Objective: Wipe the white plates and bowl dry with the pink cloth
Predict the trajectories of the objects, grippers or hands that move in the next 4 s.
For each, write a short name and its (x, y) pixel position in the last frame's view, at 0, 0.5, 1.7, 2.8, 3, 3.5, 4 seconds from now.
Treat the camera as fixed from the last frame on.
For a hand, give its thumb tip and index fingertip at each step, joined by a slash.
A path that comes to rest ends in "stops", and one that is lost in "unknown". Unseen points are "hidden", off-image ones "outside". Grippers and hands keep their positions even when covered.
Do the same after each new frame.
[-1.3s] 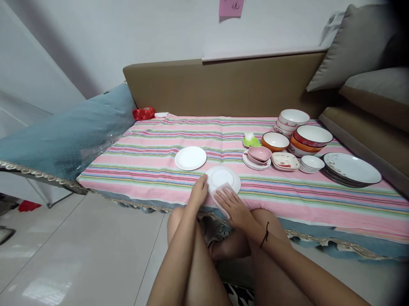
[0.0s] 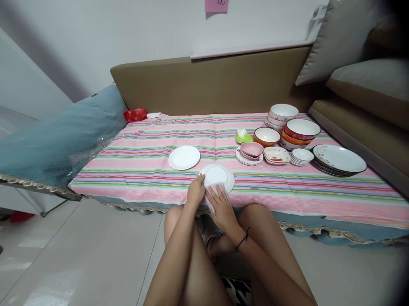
pink cloth: (215, 193) (227, 199) (213, 172) (210, 174) (217, 167) (206, 179) (223, 190)
left hand: (203, 181)/(207, 175) (209, 185)/(208, 180) (210, 192)/(208, 178) (211, 192)/(198, 173) (211, 192)/(198, 171) (205, 189)/(197, 171) (203, 181)/(208, 174)
right hand: (214, 206)/(206, 191) (229, 210)/(221, 194) (214, 173)/(210, 165) (211, 175)/(204, 170) (214, 169)/(210, 163) (206, 184)/(199, 178) (224, 202)/(214, 188)

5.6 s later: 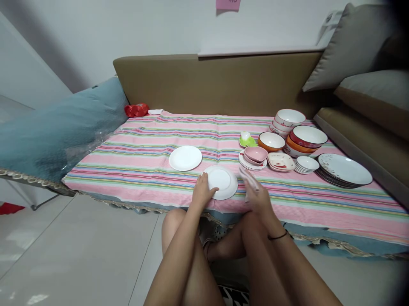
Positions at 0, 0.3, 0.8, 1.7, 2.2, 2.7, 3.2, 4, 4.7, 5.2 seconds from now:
pink cloth: (249, 182) (227, 193) (231, 195) (227, 190) (230, 181) (223, 175) (219, 172) (211, 171) (213, 173) (221, 171)
left hand: (216, 189)/(208, 174) (208, 181)/(208, 174) (215, 189)/(207, 173) (213, 189)/(207, 173) (214, 189)/(208, 173) (214, 191)/(208, 174) (215, 192)/(207, 175) (216, 191)/(203, 171) (215, 190)/(203, 170) (216, 210)/(217, 196)
right hand: (244, 182)/(240, 172) (225, 207)/(220, 189) (227, 205)/(223, 189) (219, 198)/(222, 183) (224, 188)/(222, 175) (223, 180)/(220, 169) (220, 176)/(214, 167) (211, 172)/(206, 167) (214, 175)/(207, 170) (220, 172)/(217, 166)

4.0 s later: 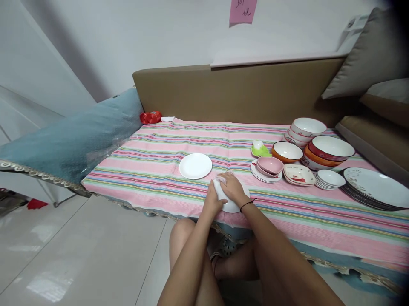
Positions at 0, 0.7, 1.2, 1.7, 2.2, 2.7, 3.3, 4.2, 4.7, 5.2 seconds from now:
pink cloth: (222, 180) (224, 182) (232, 180) (219, 191) (223, 196) (230, 203) (227, 198) (235, 209) (231, 210) (233, 202)
left hand: (227, 202)/(213, 179) (226, 200)/(214, 179) (226, 223)/(228, 207) (225, 226)/(227, 206) (216, 214)/(221, 200) (202, 205)/(202, 194) (204, 206)/(203, 195) (216, 196)/(221, 187) (212, 199)/(217, 189) (212, 199)/(217, 189)
right hand: (222, 181)/(217, 175) (225, 184)/(217, 178) (231, 182)/(228, 174) (220, 193)/(211, 187) (222, 203)/(212, 194) (231, 216)/(220, 202) (227, 208)/(217, 195) (235, 219)/(226, 203) (234, 221)/(222, 205) (231, 212)/(224, 196)

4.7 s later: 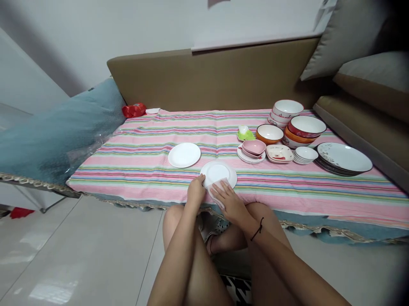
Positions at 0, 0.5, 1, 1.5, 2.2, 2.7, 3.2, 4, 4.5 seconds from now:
pink cloth: (219, 192) (220, 185) (232, 195) (224, 178) (224, 180) (227, 172) (262, 180) (242, 180) (245, 179)
left hand: (201, 185)/(206, 176) (201, 185)/(205, 176) (201, 183)/(205, 176) (201, 184)/(207, 177) (202, 183)/(207, 176) (202, 183)/(206, 176) (220, 185)/(209, 171) (225, 192)/(214, 172) (226, 197)/(216, 174)
right hand: (222, 202)/(210, 189) (219, 194)/(212, 181) (236, 204)/(223, 192) (221, 185)/(217, 173) (220, 186)/(218, 173) (225, 177)/(224, 167) (267, 173)/(261, 174) (244, 168)/(238, 168) (238, 171)/(237, 167)

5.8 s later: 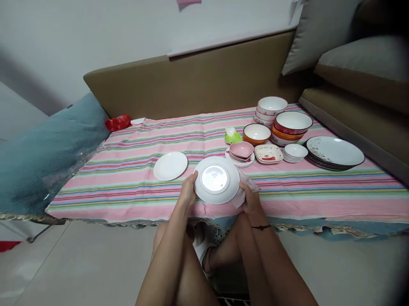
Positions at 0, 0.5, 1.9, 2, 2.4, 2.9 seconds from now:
right hand: (239, 182)/(237, 177) (232, 186)/(233, 178) (234, 184)/(236, 176) (235, 183)/(238, 174) (235, 191)/(232, 177) (240, 186)/(237, 187)

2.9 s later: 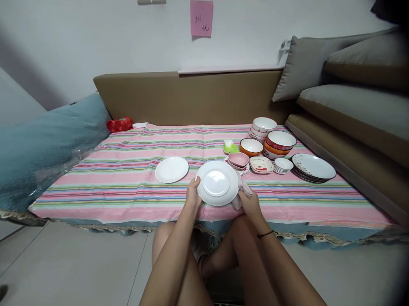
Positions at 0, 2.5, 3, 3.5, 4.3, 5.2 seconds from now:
white plate: (217, 183) (215, 193) (216, 189) (215, 191) (216, 189) (215, 187)
pink cloth: (242, 191) (215, 189) (225, 184) (243, 172) (218, 178) (224, 173)
right hand: (239, 190)/(235, 192) (207, 210)/(208, 186) (239, 177)/(229, 177) (237, 175)/(239, 170) (215, 184)/(211, 168) (214, 186)/(210, 170)

